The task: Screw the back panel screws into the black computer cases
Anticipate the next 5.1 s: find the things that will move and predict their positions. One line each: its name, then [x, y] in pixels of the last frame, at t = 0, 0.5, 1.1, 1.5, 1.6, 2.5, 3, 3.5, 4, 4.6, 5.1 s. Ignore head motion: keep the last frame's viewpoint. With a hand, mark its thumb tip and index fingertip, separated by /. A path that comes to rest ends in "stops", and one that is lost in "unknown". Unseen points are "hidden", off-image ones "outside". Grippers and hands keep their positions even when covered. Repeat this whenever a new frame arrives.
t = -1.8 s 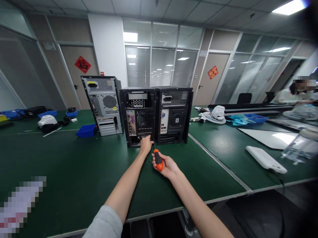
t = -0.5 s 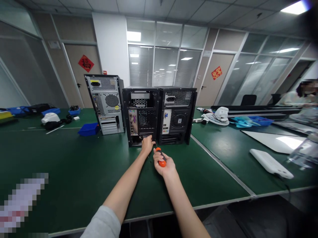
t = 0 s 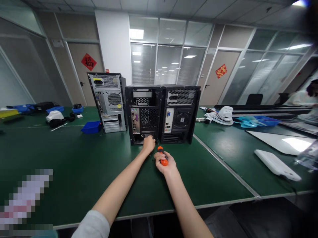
left hand: [154, 140]/[154, 139] [161, 147]/[162, 153] [161, 152]/[162, 153] [160, 149]/[163, 152] stops
right hand: [161, 153]/[163, 152] [161, 153]/[160, 151] [158, 164]/[156, 156] [151, 169]/[145, 171] [151, 166]/[146, 168] [159, 159]/[158, 153] [160, 159]/[158, 153] [160, 159]/[159, 153] [160, 160]/[157, 153] [160, 161]/[159, 152] [161, 159]/[159, 151]

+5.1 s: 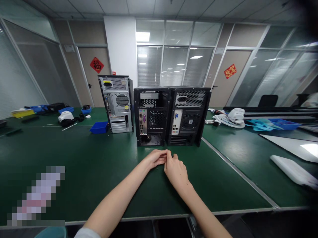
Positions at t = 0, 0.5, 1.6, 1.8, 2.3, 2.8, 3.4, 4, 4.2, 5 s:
right hand: [170, 161]/[168, 153] [171, 160]/[169, 153] [166, 157]/[171, 155] [168, 155]/[172, 154] [168, 156]/[172, 155] [168, 155]/[172, 157] [166, 157]/[170, 155] [168, 163]/[162, 157] [166, 162]/[159, 158] [168, 159]/[166, 156]

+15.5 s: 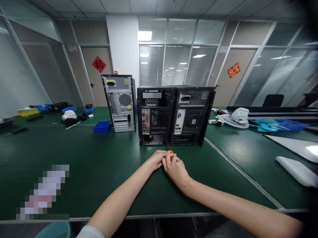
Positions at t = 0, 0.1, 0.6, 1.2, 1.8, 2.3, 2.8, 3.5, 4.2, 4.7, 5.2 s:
right hand: [170, 161]/[167, 156] [170, 160]/[166, 155] [173, 158]/[168, 156] [173, 158]/[170, 155] [174, 160]/[171, 157] [175, 161]/[171, 156] [174, 161]/[172, 156] [174, 159]/[174, 156] [174, 160]/[175, 158] stops

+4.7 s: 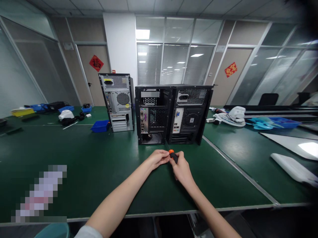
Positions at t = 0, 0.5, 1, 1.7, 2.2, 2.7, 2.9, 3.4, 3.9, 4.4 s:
right hand: [172, 158]/[174, 158] [170, 157]/[173, 157] [170, 156]/[173, 156] [171, 155]/[174, 156] [172, 154]/[175, 157] [168, 158]/[172, 157] stops

